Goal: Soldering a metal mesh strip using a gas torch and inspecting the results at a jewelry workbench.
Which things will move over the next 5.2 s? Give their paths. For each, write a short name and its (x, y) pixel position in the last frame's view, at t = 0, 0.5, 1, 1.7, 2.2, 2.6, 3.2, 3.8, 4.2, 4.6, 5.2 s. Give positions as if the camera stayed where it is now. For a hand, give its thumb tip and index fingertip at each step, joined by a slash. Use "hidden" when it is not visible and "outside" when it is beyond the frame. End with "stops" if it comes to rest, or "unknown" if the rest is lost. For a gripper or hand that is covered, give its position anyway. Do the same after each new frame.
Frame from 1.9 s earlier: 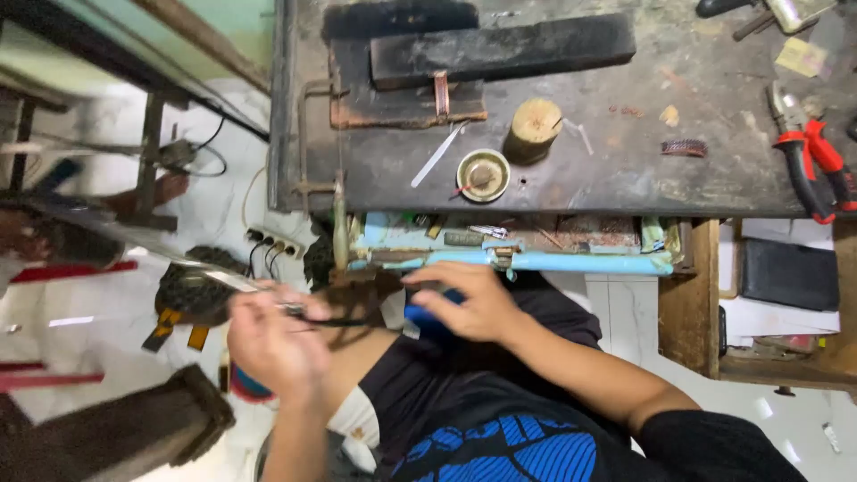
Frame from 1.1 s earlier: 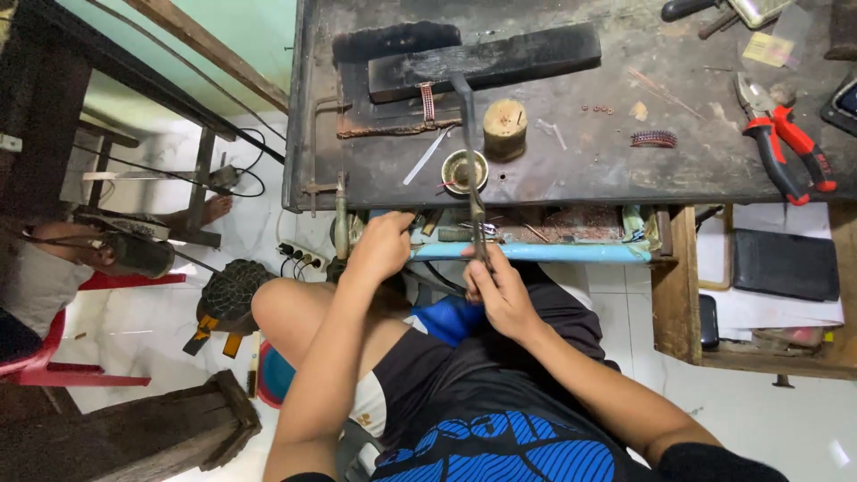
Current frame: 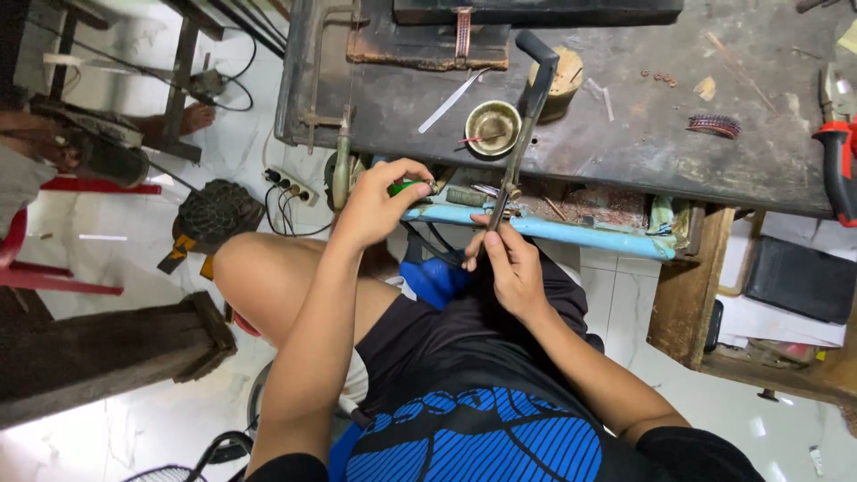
gas torch: (517, 154) (498, 165) (487, 163) (428, 137) (410, 133) (416, 140) (412, 131) (409, 128) (408, 125) (422, 132) (414, 126)
green lighter: (407, 189) (453, 139) (478, 118) (416, 179) stops
left hand: (428, 184)/(431, 174) (441, 114)/(468, 100) (462, 77)/(476, 124) (423, 204)/(418, 181) (398, 198)/(394, 179) (398, 199)/(397, 179) (399, 193)/(394, 173) (401, 183)/(397, 173) stops
right hand: (491, 233)/(470, 220) (477, 258)/(507, 204) (463, 256)/(489, 197) (424, 237)/(437, 175) (452, 165)/(444, 148) (440, 161)/(432, 120) (439, 220)/(434, 209) (452, 221)/(455, 216) stops

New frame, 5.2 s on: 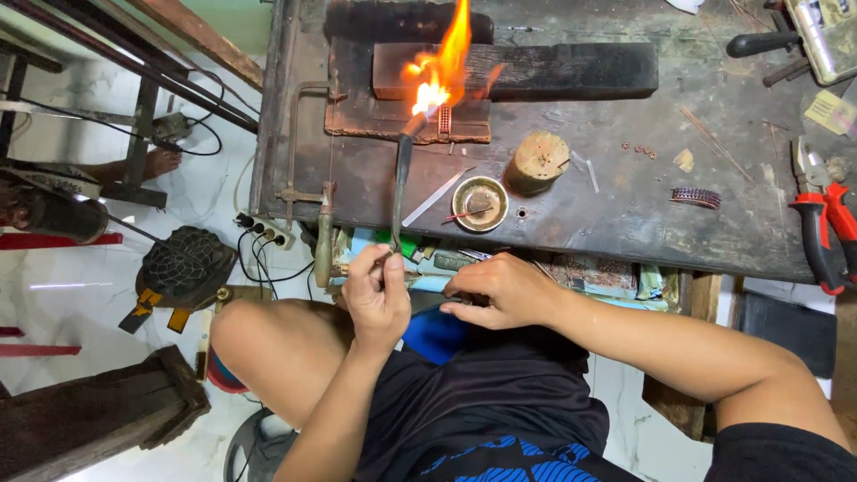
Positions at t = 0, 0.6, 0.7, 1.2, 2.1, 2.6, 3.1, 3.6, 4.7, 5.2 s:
gas torch: (398, 205) (394, 204) (361, 207) (399, 209) (405, 205) (404, 206) (405, 205) (404, 207) (412, 212) (410, 212)
left hand: (391, 263)/(388, 250) (392, 261)/(384, 249) (373, 267)/(362, 257) (399, 266)/(392, 254) (402, 264)/(397, 251) (403, 263)/(396, 250) (402, 263)/(397, 250) (401, 264)/(395, 253) (406, 269)/(402, 256) (405, 270)/(403, 258)

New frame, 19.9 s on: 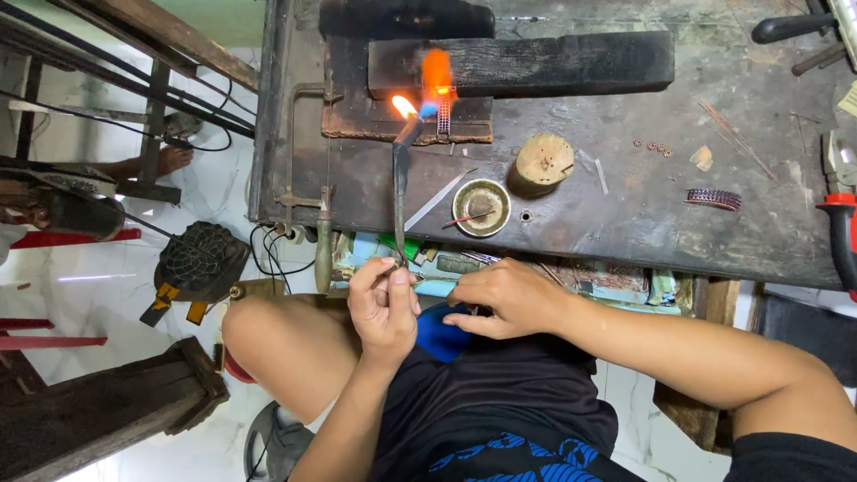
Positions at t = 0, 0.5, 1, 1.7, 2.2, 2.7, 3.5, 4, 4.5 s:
gas torch: (399, 210) (368, 205) (370, 202) (388, 206) (480, 216) (478, 218) (468, 215) (461, 209) (390, 194)
left hand: (397, 275)/(391, 263) (365, 263)/(359, 252) (368, 265)/(363, 252) (389, 265)/(380, 254) (458, 271)/(467, 260) (457, 273)/(465, 263) (450, 272)/(458, 262) (444, 270)/(451, 261) (387, 261)/(381, 246)
right hand: (445, 322)/(465, 314) (443, 320)/(468, 312) (444, 318)/(466, 310) (444, 318)/(468, 311) (456, 320)/(464, 311) (455, 320)/(460, 311) (454, 319)/(447, 304) (454, 319)/(456, 307) (445, 319)/(457, 308)

